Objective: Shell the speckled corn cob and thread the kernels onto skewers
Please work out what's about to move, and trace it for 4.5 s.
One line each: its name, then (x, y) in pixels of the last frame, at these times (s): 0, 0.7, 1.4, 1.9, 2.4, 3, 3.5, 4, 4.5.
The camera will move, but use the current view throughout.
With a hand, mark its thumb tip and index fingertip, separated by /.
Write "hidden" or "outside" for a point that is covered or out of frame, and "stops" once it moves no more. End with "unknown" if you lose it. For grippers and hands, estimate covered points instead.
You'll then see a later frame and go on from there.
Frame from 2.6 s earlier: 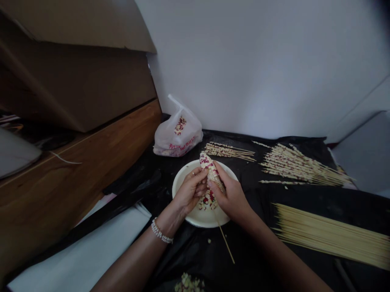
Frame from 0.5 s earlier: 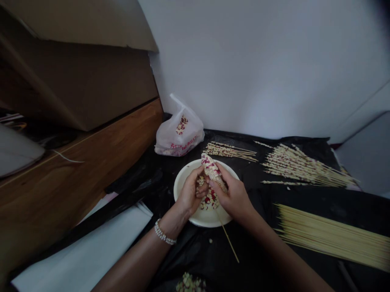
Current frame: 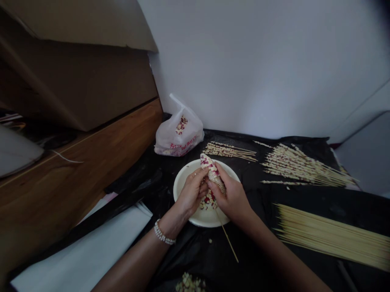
speckled white and purple corn cob: (212, 173) (210, 173) (207, 174) (210, 173) (210, 173) (210, 173) (209, 173) (211, 172) (222, 170)
left hand: (209, 168)/(207, 177) (206, 173)/(205, 176) (208, 177)/(204, 179) (211, 166)/(208, 177) (208, 168)/(211, 171) unknown
right hand: (212, 182)/(213, 162) (211, 183)/(213, 163) (210, 186)/(210, 166) (212, 184)/(212, 163) (212, 185)/(211, 164) (211, 184)/(212, 163) (211, 185)/(210, 163) (211, 184)/(211, 163) (226, 184)/(227, 160)

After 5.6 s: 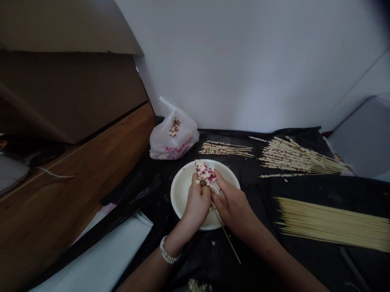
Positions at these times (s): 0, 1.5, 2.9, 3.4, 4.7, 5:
left hand: (207, 186)/(207, 178) (204, 184)/(205, 176) (204, 181)/(200, 180) (204, 188)/(200, 177) (203, 178)/(204, 178) (203, 179)/(202, 178)

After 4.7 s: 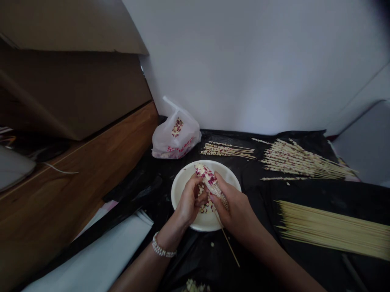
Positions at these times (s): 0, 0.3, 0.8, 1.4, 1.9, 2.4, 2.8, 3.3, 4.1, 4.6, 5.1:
left hand: (204, 178)/(206, 178) (204, 179)/(204, 178) (207, 186)/(204, 179) (206, 185)/(203, 183) (205, 180)/(203, 182) (206, 180)/(204, 182) (207, 189)/(204, 182) (201, 178)/(202, 183) (204, 181)/(202, 180) (205, 177)/(203, 181) (205, 186)/(203, 184)

